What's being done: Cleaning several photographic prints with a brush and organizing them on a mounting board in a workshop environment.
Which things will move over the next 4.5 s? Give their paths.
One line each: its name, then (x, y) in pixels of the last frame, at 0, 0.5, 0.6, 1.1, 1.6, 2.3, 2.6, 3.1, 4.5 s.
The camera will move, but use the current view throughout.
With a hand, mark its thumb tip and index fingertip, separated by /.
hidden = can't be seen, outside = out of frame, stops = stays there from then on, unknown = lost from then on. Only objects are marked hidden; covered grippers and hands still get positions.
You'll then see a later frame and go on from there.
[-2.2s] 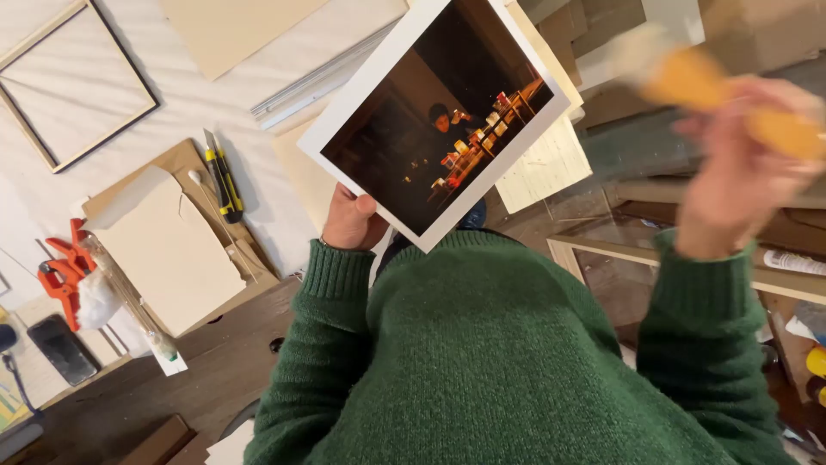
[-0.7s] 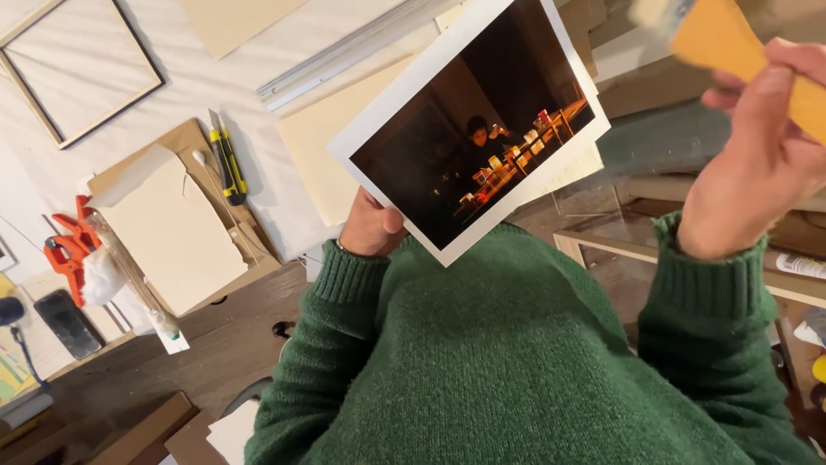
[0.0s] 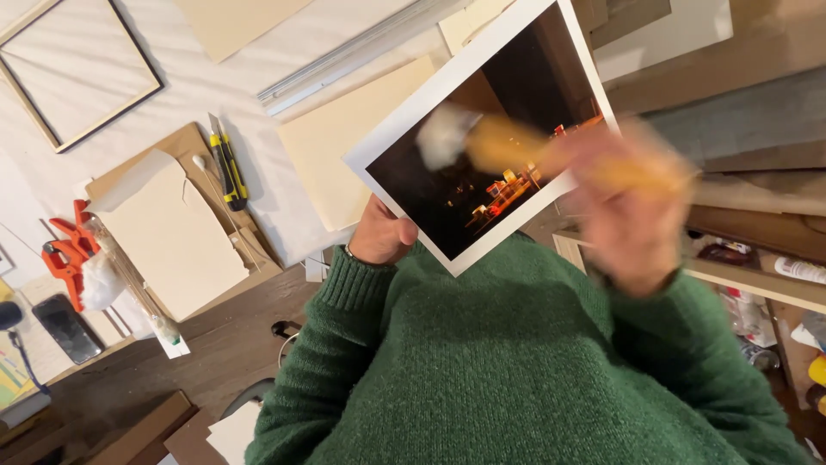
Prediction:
photo print of a person at a table, with brown backing: (483, 132) (489, 138) (483, 135) (480, 136) (478, 138) (461, 128) (454, 116) (451, 95) (491, 106)
flat brush with orange handle: (549, 152) (713, 70) (730, 62) (549, 139) (601, 112) (633, 119) (622, 140) (497, 307) (630, 148)
left hand: (403, 231)/(424, 178) (409, 235)/(430, 176) (403, 233)/(426, 170) (404, 231)/(426, 177) (396, 235)/(419, 178) (379, 221)/(403, 160) (372, 209)/(400, 150) (372, 176)/(397, 127) (441, 196)/(447, 163)
right hand: (592, 186)/(581, 159) (718, 65)/(719, 47) (740, 70)/(721, 62) (591, 155)/(558, 149) (599, 132)/(591, 121) (614, 150)/(623, 169) (627, 165)/(621, 156) (523, 320)/(484, 299) (644, 112)/(607, 125)

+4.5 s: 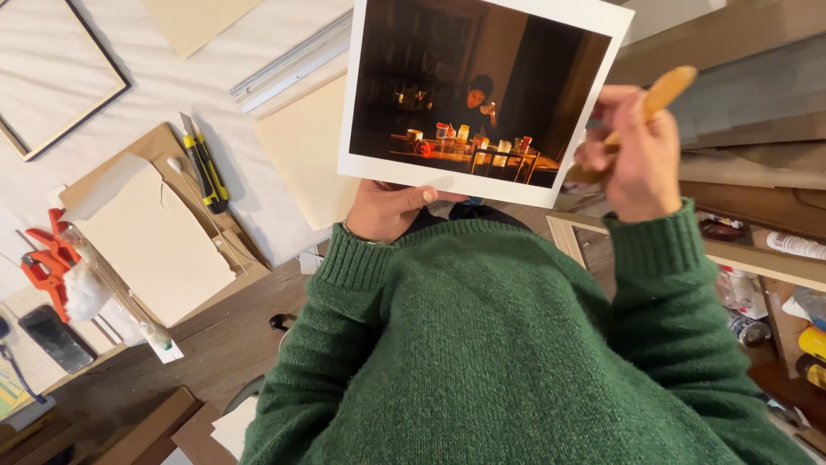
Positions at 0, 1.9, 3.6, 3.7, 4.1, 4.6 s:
photo print of a person at a table, with brown backing: (478, 90) (470, 100) (125, 136) (149, 127) (281, 88) outside
left hand: (430, 190)/(435, 155) (433, 196)/(432, 161) (185, 210)/(158, 184) (201, 201)/(180, 175) (297, 172)/(285, 146) (346, 168)/(343, 136)
right hand: (641, 88)/(601, 103) (818, 35)/(808, 27) unknown

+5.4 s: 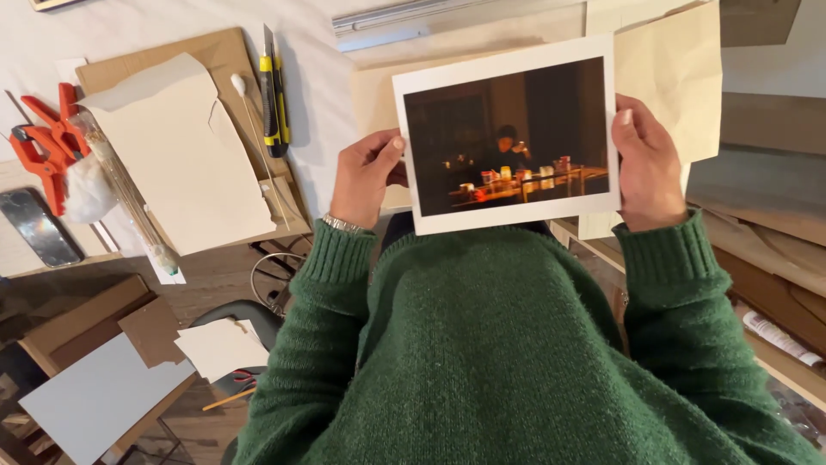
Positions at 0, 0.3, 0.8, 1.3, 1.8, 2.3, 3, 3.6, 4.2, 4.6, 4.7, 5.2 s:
photo print of a person at a table, with brown backing: (506, 136) (491, 121) (435, 150) (335, 261) (330, 267) (328, 268) (330, 275) (341, 265) (432, 134) (454, 142) (459, 139) (466, 136)
smooth cream interleaving sheet: (374, 106) (374, 106) (374, 106) (374, 106) (443, 123) (439, 132) (460, 121) (564, 95) stops
left hand: (397, 140)/(408, 132) (356, 153)/(363, 132) (348, 195)/(339, 168) (306, 188)/(336, 159) (301, 187)/(321, 158) (292, 190)/(311, 161) (291, 202)/(309, 168) (310, 202)/(337, 174) (347, 177)/(339, 157) (375, 173)/(368, 152) (378, 171)/(371, 150) (372, 174)/(364, 155)
right hand: (628, 109)/(601, 98) (627, 104)/(612, 93) (526, 197)/(539, 157) (410, 345)/(388, 315) (524, 155)/(556, 128) (534, 168)/(539, 164) (549, 148)/(557, 144) (412, 380)/(384, 327) (525, 165)/(529, 131) (543, 166)/(549, 135) (549, 164)/(555, 134) (565, 154)/(575, 134)

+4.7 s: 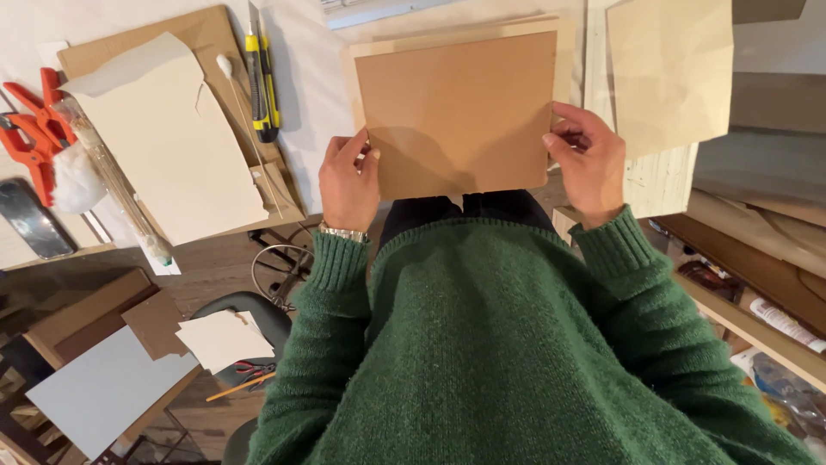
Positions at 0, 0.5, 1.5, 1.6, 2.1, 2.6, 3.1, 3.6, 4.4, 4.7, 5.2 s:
photo print of a person at a table, with brown backing: (456, 116) (462, 113) (468, 99) (467, 100) (464, 97) (464, 98) (464, 99) (462, 99) (461, 103) stops
left hand: (373, 152)/(366, 130) (367, 155)/(358, 135) (377, 156)/(366, 142) (377, 155)/(366, 142) (378, 159)/(365, 145) (379, 160)/(368, 147) (378, 165)/(370, 146) (377, 163)/(381, 146) stops
right hand: (548, 140)/(555, 108) (565, 130)/(575, 109) (566, 107)/(574, 98) (565, 106)/(574, 97) (566, 105)/(575, 94) (567, 105)/(576, 95) (570, 108)/(579, 89) (565, 109)/(558, 98) stops

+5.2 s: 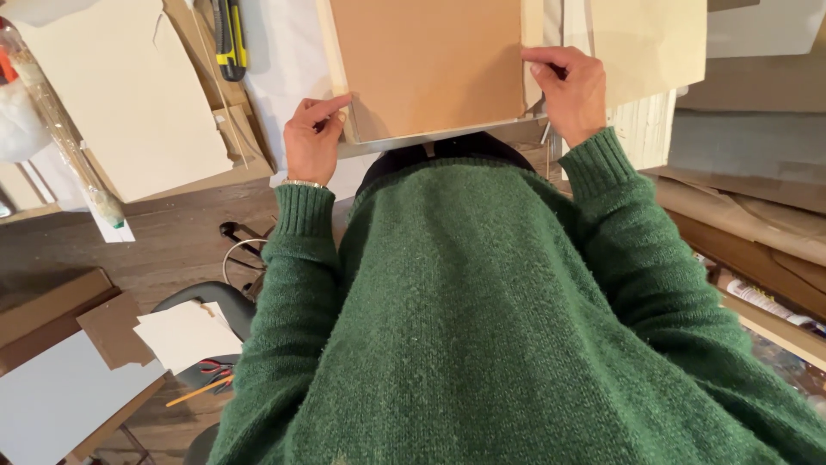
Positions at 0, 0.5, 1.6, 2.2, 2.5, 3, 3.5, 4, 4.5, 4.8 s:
photo print of a person at a table, with brown backing: (431, 54) (433, 55) (435, 56) (432, 55) (429, 55) (430, 56) (430, 56) (427, 54) (426, 57) (416, 63)
left hand: (341, 117)/(347, 97) (339, 118)/(345, 97) (341, 118)/(347, 98) (341, 120)/(345, 100) (343, 120)/(343, 102) (344, 120)/(344, 102) (343, 118)/(345, 102) (342, 116)/(343, 100) (337, 116)/(338, 100) (338, 83)/(338, 63)
right hand: (537, 67)/(529, 54) (535, 66)/(527, 54) (536, 67)/(527, 54) (537, 67)/(525, 53) (537, 68)/(521, 57) (536, 69)/(520, 57) (536, 69)/(520, 56) (536, 69)/(519, 56) (537, 69)/(522, 58) (505, 122)/(507, 128)

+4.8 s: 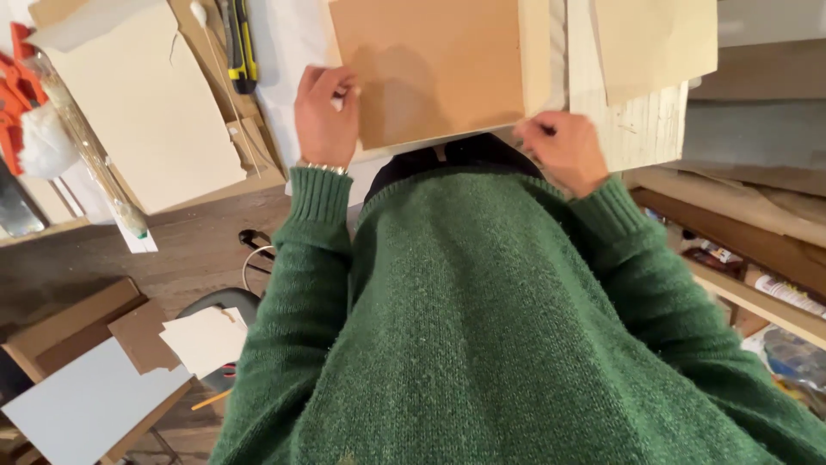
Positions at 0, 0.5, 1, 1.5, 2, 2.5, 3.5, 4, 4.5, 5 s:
photo print of a person at a table, with brown backing: (432, 62) (423, 76) (431, 70) (426, 69) (473, 49) (473, 49) (473, 49) (473, 49) (473, 49) hidden
left hand: (353, 93)/(352, 74) (461, 37)/outside (465, 38)/outside (465, 41)/outside (478, 34)/outside outside outside outside outside (325, 72)/(349, 20)
right hand: (525, 123)/(527, 128) (504, 144)/(502, 153) (507, 144)/(505, 154) (500, 144)/(502, 148) (498, 167)/(509, 176) (516, 15)/(515, 19) unknown

